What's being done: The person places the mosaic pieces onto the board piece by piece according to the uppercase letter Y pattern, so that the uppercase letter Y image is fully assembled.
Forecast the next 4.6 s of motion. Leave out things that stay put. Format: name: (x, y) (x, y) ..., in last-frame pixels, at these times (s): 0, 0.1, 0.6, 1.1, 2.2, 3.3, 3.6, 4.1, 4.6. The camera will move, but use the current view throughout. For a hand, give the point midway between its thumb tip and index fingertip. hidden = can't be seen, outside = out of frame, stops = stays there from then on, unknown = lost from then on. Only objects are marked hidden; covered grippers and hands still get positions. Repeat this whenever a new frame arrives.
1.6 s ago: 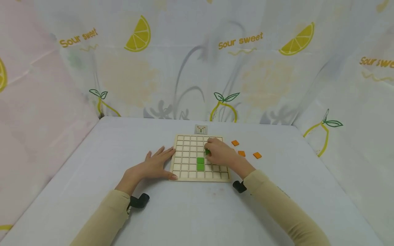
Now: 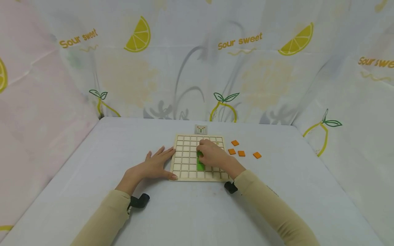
right hand: (196, 155) (196, 155) (197, 155) (201, 155) (216, 153) (227, 152) stops

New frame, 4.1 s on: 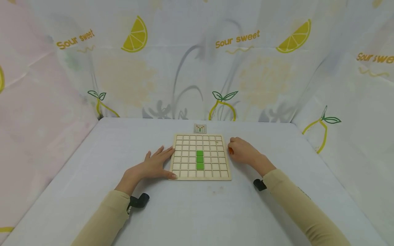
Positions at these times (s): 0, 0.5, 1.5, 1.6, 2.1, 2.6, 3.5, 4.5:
orange square mosaic tile: (230, 150) (228, 149) (216, 145) (215, 144) (209, 143) (205, 142) (196, 139) (187, 138)
right hand: (228, 152) (226, 151) (212, 148) (210, 148) (205, 147) (200, 145) (191, 143) (183, 143)

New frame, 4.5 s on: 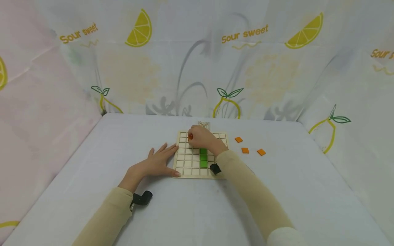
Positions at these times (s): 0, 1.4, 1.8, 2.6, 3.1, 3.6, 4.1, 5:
right hand: (187, 140) (184, 140) (184, 140) (186, 139) (192, 140) (197, 142) (202, 142) (216, 139)

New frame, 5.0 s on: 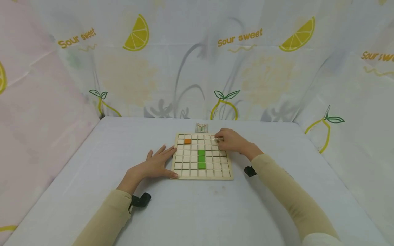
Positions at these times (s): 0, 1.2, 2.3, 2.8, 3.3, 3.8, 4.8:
right hand: (214, 141) (229, 138) (231, 142) (231, 143) (231, 142) (231, 142) (224, 141)

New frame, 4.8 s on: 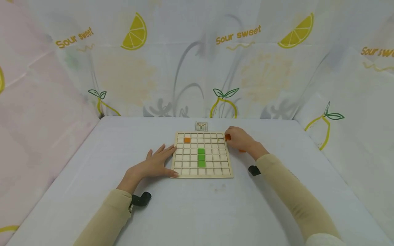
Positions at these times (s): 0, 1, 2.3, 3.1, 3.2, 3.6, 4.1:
orange square mosaic tile: (228, 137) (217, 140) (208, 141) (200, 143) (199, 142) (196, 143) (194, 144)
right hand: (223, 139) (213, 142) (203, 144) (196, 146) (195, 146) (192, 146) (190, 146)

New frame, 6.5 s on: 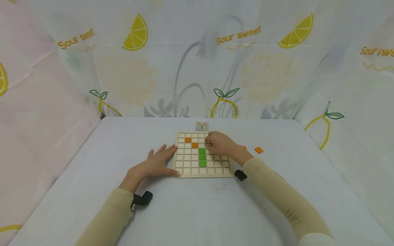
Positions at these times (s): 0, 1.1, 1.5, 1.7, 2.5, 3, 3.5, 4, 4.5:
right hand: (204, 145) (216, 146) (220, 145) (222, 145) (229, 147) (234, 148) (239, 151) stops

